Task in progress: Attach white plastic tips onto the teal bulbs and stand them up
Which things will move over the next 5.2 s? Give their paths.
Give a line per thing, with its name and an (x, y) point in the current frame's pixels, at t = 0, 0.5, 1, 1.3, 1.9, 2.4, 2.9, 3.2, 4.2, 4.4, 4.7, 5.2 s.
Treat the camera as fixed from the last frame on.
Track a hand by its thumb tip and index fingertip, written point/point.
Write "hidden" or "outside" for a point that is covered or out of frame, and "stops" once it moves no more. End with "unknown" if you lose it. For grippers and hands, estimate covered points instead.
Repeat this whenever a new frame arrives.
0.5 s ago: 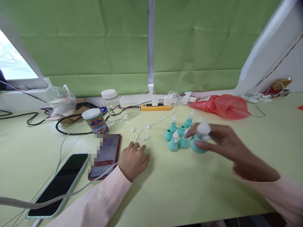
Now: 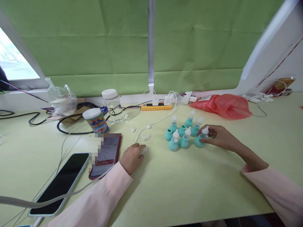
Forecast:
translucent white plastic nozzle piece: (144, 150) (138, 147) (141, 151) (145, 155) (145, 156) (145, 157) (148, 157) (148, 158) (148, 158) (149, 157) (149, 157) (158, 167)
left hand: (141, 155)/(146, 147) (139, 147)/(142, 143) (143, 152)/(141, 149) (148, 157)/(147, 152) (150, 159)/(149, 154) (151, 159)/(150, 154) (152, 159)/(149, 153) (151, 160)/(148, 156) (146, 156)/(147, 153) (147, 157)/(146, 152) (146, 155)/(146, 151) (162, 134)/(166, 126)
right hand: (201, 140)/(200, 135) (202, 142)/(202, 127) (149, 156)/(148, 155) (152, 155)/(150, 155) (151, 157)/(147, 156) (151, 159)/(146, 156) (151, 162)/(147, 154) (151, 164)/(147, 156) (151, 161)/(148, 155) (151, 161)/(148, 156) (151, 162)/(148, 156) (161, 171)/(157, 167)

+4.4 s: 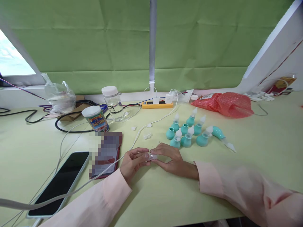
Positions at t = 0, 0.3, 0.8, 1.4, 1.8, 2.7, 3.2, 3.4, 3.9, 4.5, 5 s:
teal bulb: (171, 134) (171, 134) (171, 134) (163, 137) (146, 161) (149, 165) (152, 169) (146, 162) (136, 158) (134, 157) (133, 157)
translucent white plastic nozzle piece: (151, 157) (152, 157) (162, 167) (166, 163) (166, 157) (163, 164) (162, 165) (159, 158) (144, 145) (140, 143) (141, 144)
left hand: (150, 156)/(149, 151) (149, 155)/(148, 151) (165, 133)/(169, 124) (163, 135)/(162, 133) (151, 157)/(153, 154) (161, 171)/(158, 165) (162, 172)/(162, 162) (158, 162)/(155, 156) (142, 147)/(143, 153) (137, 145)/(139, 150) (138, 145)/(139, 151)
right hand: (154, 161)/(151, 156) (154, 161)/(151, 156) (165, 171)/(160, 167) (167, 167)/(166, 162) (166, 164)/(161, 157) (163, 166)/(166, 167) (159, 162)/(166, 163) (160, 154)/(160, 156) (164, 153)/(154, 147) (155, 149)/(150, 149) (141, 134)/(144, 129)

